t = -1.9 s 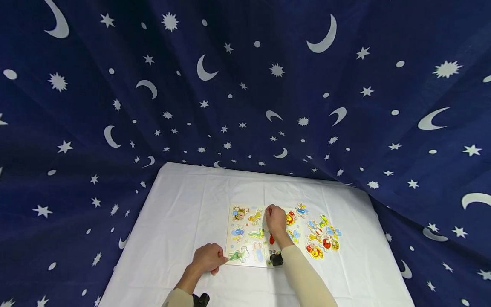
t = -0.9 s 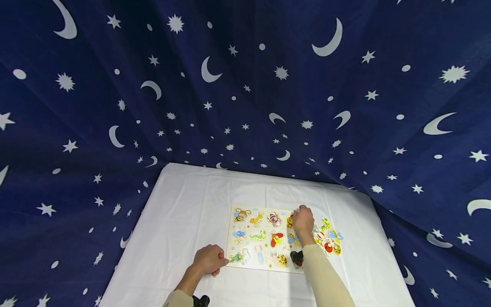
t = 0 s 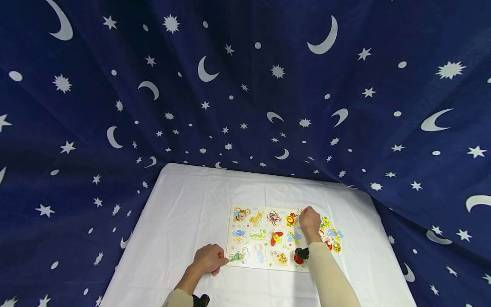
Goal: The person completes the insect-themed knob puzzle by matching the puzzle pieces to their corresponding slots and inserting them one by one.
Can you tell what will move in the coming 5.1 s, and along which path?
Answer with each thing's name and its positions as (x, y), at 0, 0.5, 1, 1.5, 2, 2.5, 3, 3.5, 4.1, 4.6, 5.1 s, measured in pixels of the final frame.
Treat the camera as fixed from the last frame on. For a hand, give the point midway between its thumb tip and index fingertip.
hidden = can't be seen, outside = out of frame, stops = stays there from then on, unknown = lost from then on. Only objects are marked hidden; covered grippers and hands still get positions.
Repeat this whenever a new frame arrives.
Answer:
blue-winged bee puzzle piece: (302, 211) (295, 211) (285, 209) (273, 210) (257, 219) (245, 228) (238, 232) stops
right hand: (312, 215) (305, 213) (294, 210) (282, 212) (267, 221) (252, 230) (244, 237) (242, 238) (244, 235) (257, 228) (271, 223)

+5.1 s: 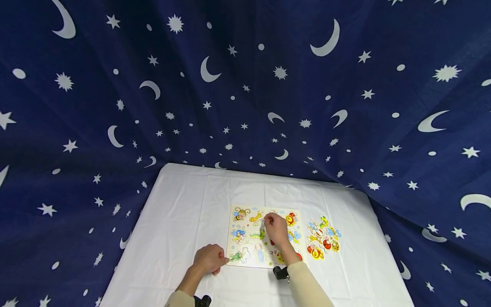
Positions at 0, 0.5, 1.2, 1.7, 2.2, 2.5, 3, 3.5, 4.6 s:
pale white insect puzzle piece: (313, 226) (313, 226) (312, 226) (312, 226) (312, 228) (308, 228) (301, 221) (290, 222) (260, 243)
right hand: (271, 223) (290, 222) (312, 226) (322, 230) (324, 233) (318, 230) (307, 223) (294, 226) (266, 249)

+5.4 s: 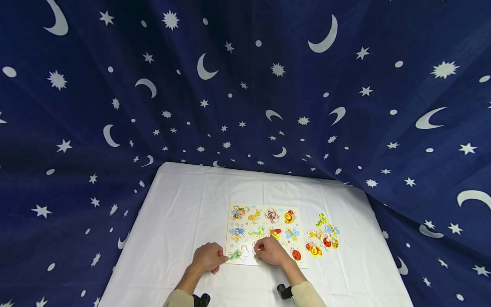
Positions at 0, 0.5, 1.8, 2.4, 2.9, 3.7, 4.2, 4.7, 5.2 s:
red and yellow beetle puzzle piece: (314, 249) (314, 249) (314, 249) (312, 247) (311, 246) (311, 243) (294, 235) (290, 231) (286, 230)
right hand: (262, 257) (262, 254) (296, 239) (314, 244) (323, 252) (320, 245) (301, 236) (295, 236) (295, 234)

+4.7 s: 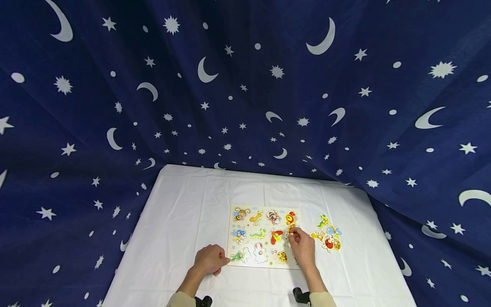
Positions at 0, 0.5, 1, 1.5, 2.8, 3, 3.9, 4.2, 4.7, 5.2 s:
red and yellow beetle puzzle piece: (291, 231) (287, 231) (291, 227) (290, 221) stops
right hand: (297, 237) (296, 235) (299, 232) (299, 226) (296, 222) (297, 222) (297, 221) (296, 220) (296, 218) (303, 217)

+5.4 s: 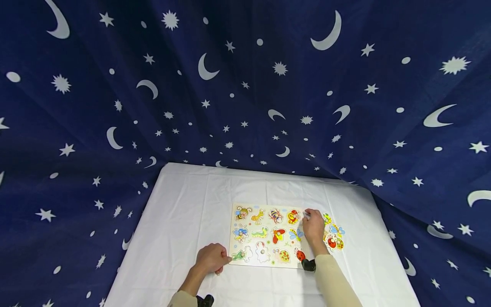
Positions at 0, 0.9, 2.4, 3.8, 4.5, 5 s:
green caterpillar puzzle piece: (328, 219) hidden (312, 217) (274, 221) (262, 229) (258, 233)
right hand: (313, 216) (330, 224) (323, 219) (283, 224) (271, 232) (266, 235)

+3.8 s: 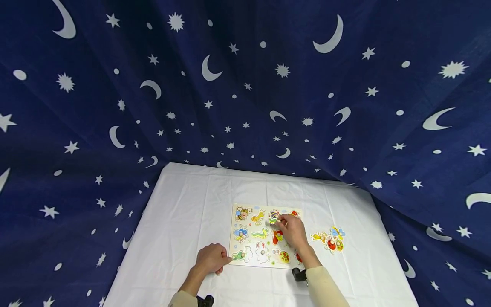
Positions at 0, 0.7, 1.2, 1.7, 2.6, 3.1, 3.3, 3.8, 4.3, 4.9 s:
green caterpillar puzzle piece: (274, 222) (263, 230) (258, 234) stops
right hand: (283, 224) (272, 233) (266, 236) (264, 237) (270, 234) (275, 233) (278, 232) (290, 229) (306, 233) (313, 233)

